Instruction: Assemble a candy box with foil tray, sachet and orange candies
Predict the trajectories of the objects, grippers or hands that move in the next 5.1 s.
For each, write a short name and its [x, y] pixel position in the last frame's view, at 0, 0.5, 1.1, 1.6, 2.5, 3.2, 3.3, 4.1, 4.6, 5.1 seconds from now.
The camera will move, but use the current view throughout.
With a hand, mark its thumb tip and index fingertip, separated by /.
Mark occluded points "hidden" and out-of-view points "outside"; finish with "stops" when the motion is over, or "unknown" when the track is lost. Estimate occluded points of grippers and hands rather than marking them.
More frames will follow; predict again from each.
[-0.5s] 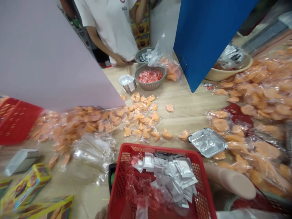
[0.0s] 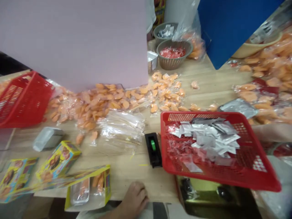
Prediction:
gold foil sachet: hidden [141, 205] outside [76, 187] [78, 194] [82, 189] stops
single wrapped orange candy: [82, 190] [82, 190] [82, 190] [79, 190] [73, 190] [80, 193] [82, 189] stops
left hand: [148, 200]/[148, 196] outside/[136, 196] outside [87, 185]/[87, 180] [73, 195]/[75, 183] [81, 198]/[82, 187] [84, 205]/[85, 192] [69, 207]/[60, 186] [62, 176]/[64, 168] [61, 183]/[66, 181]

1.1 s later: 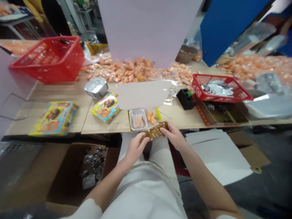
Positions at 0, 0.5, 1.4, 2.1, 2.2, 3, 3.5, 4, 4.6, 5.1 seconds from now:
yellow printed candy box with hinged lid: [143, 110] [143, 110] [143, 110] [143, 110] [143, 110] [143, 110] [143, 110] [143, 110] [143, 110] [145, 117]
gold foil sachet: [156, 131] [144, 108] [151, 107] [138, 120] stops
single wrapped orange candy: [139, 121] [138, 119] [136, 115] [140, 119] stops
left hand: [148, 138]/[149, 135] [141, 118]/[139, 117] [138, 117]/[137, 110] [142, 122]/[141, 115] [144, 128]/[143, 120] [132, 128]/[119, 115] [126, 104]/[123, 102] [128, 108]/[128, 109] [130, 111]/[130, 109] [130, 117]/[131, 111]
right hand: [160, 127]/[158, 122] [145, 107]/[140, 101] [152, 104]/[145, 100] [164, 118]/[163, 112] [164, 122]/[162, 115] [165, 125]/[163, 117] [163, 105]/[161, 107] [163, 114]/[157, 110] [160, 116]/[157, 108] unknown

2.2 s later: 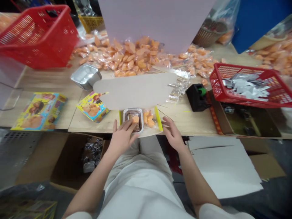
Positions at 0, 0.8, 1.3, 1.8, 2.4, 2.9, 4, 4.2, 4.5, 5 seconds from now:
yellow printed candy box with hinged lid: [140, 110] [140, 110] [140, 110] [140, 110] [140, 110] [141, 121] stops
left hand: [138, 133]/[138, 123] [123, 133]/[109, 116] [117, 103]/[116, 99] [119, 108]/[120, 109] [122, 112]/[123, 108] [120, 121]/[124, 112] [119, 113]/[124, 109] stops
right hand: [164, 128]/[163, 118] [164, 132]/[163, 122] [164, 109]/[162, 110] [162, 119]/[156, 112] [159, 122]/[156, 110] unknown

